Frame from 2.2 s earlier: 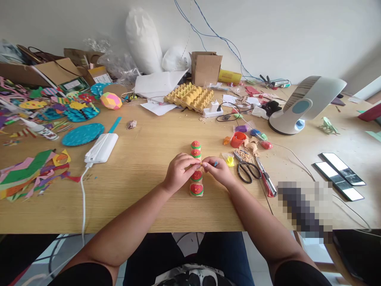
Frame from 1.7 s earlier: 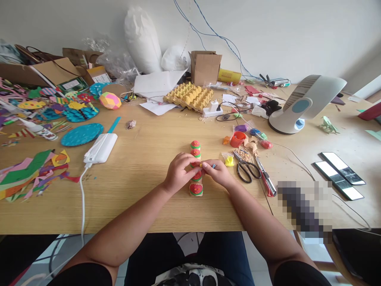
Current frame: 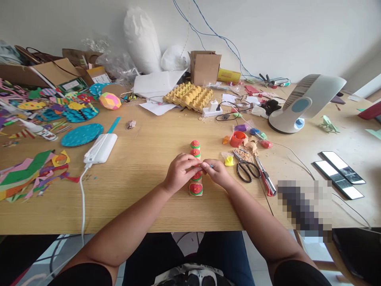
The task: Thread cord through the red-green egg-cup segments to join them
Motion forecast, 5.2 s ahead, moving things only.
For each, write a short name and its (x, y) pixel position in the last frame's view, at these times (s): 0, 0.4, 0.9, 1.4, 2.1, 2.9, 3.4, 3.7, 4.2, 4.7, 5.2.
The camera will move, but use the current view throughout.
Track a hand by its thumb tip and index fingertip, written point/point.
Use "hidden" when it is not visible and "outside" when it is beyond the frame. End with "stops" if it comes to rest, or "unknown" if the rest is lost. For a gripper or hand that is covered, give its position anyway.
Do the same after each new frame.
thin blue craft tool: (212, 166) (213, 163) (216, 162) (217, 161) (224, 153) (215, 160) (217, 158) (220, 158) (221, 158) (213, 164) (215, 161)
left hand: (201, 167)/(204, 163) (200, 166)/(201, 164) (200, 166)/(202, 165) (199, 166)/(201, 167) (194, 160)/(196, 158) (199, 165)/(202, 162) (197, 162)/(201, 160) (196, 162)/(201, 161) (196, 162)/(201, 161) (200, 165)/(203, 161) (197, 162)/(197, 164)
right hand: (200, 163)/(205, 174) (199, 164)/(200, 170) (200, 164)/(201, 169) (200, 165)/(202, 169) (210, 156)/(210, 153) (201, 162)/(202, 166) (204, 158)/(202, 161) (205, 157)/(202, 161) (207, 155)/(204, 162) (200, 162)/(210, 172) (206, 155)/(203, 169)

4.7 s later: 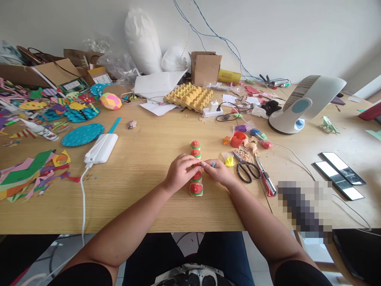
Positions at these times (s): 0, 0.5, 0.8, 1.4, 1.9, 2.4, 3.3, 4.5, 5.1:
thin blue craft tool: (213, 164) (216, 162) (223, 156) (218, 158) stops
left hand: (201, 166)/(204, 162) (197, 162)/(198, 165) (193, 158)/(193, 159) (194, 159)/(195, 160) (200, 165)/(201, 159) (201, 165)/(202, 162) (199, 164)/(200, 162) (194, 159)/(199, 159) (201, 166)/(200, 165)
right hand: (200, 163)/(211, 172) (206, 156)/(203, 170) (214, 149)/(203, 161) (209, 153)/(200, 163) (201, 161)/(201, 165) (200, 162)/(202, 168) (201, 162)/(202, 165) (203, 159)/(202, 167) (204, 157)/(203, 166)

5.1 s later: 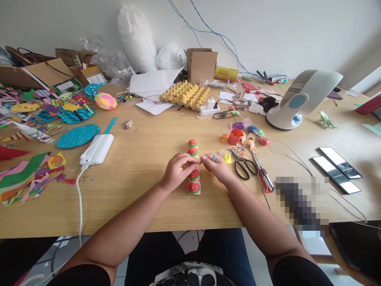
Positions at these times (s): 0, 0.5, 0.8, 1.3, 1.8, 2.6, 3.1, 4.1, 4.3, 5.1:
thin blue craft tool: (214, 158) (211, 160) (212, 160) (214, 162) (217, 159) (215, 160) (214, 160) (211, 162) (211, 162) (205, 175)
thin yellow clay strand: (199, 160) (197, 159) (196, 159) (198, 161) (197, 158) (197, 160) (196, 163) (196, 165) (196, 165) (194, 182)
left hand: (198, 164)/(197, 163) (197, 163)/(197, 162) (194, 159)/(194, 159) (196, 161)/(196, 162) (194, 159)/(196, 160) (197, 163)/(197, 164) (195, 159)/(195, 160) (194, 161)/(196, 158) (196, 163)/(197, 157) (196, 181)/(193, 176)
right hand: (201, 155)/(200, 165) (199, 158)/(200, 166) (197, 159)/(196, 163) (197, 161)/(198, 161) (199, 158)/(200, 159) (200, 159)/(198, 159) (197, 161)/(197, 162) (198, 165)/(199, 168) (199, 164)/(199, 168) (196, 183)/(196, 185)

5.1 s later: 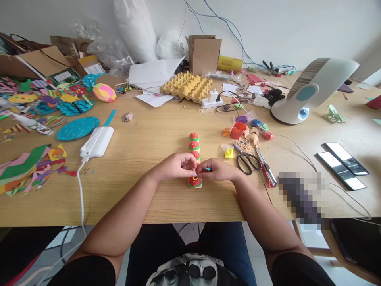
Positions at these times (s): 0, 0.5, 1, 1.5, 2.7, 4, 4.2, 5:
left hand: (197, 174)/(195, 170) (197, 177)/(194, 172) (197, 176)/(193, 172) (195, 171)/(193, 170) (195, 172)/(195, 170) (195, 169)/(194, 171) (193, 161)/(192, 165) (195, 161)/(193, 164)
right hand: (198, 177)/(197, 179) (198, 178)/(200, 180) (197, 176)/(198, 177) (199, 170)/(200, 178) (199, 171)/(197, 177) (199, 168)/(199, 172) (196, 173)/(203, 176) (195, 175)/(202, 176)

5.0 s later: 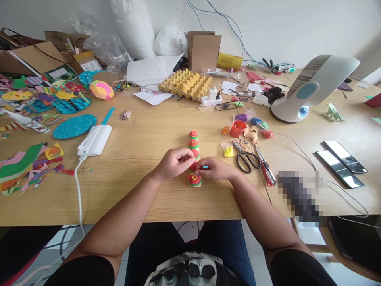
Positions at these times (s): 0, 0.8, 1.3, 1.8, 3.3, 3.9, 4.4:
thin blue craft tool: (204, 168) (219, 147) (214, 151) stops
left hand: (194, 159)/(193, 163) (196, 155)/(198, 149) (198, 157)/(199, 155) (200, 162)/(196, 161) (201, 160)/(201, 156) (198, 158)/(200, 153) (199, 160)/(198, 161)
right hand: (195, 174)/(202, 175) (204, 150)/(203, 145) (198, 154)/(195, 154) (197, 158)/(200, 165) (198, 152)/(205, 165) (197, 154)/(199, 157) (196, 158)/(199, 162)

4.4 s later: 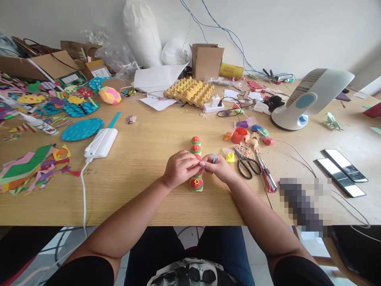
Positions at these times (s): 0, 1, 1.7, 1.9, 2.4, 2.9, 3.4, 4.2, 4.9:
thin blue craft tool: (214, 158) (216, 157) (214, 156) (216, 155) (215, 157) (219, 154) (221, 154) (219, 155) (217, 155)
left hand: (202, 165)/(200, 165) (199, 162)/(199, 162) stops
right hand: (199, 163)/(201, 167) (200, 160)/(202, 163) (202, 159)/(199, 162) (202, 157)/(203, 163) (201, 159)/(200, 164) (207, 151)/(209, 164) (205, 154)/(206, 162) (205, 153)/(203, 162) (206, 152)/(204, 165)

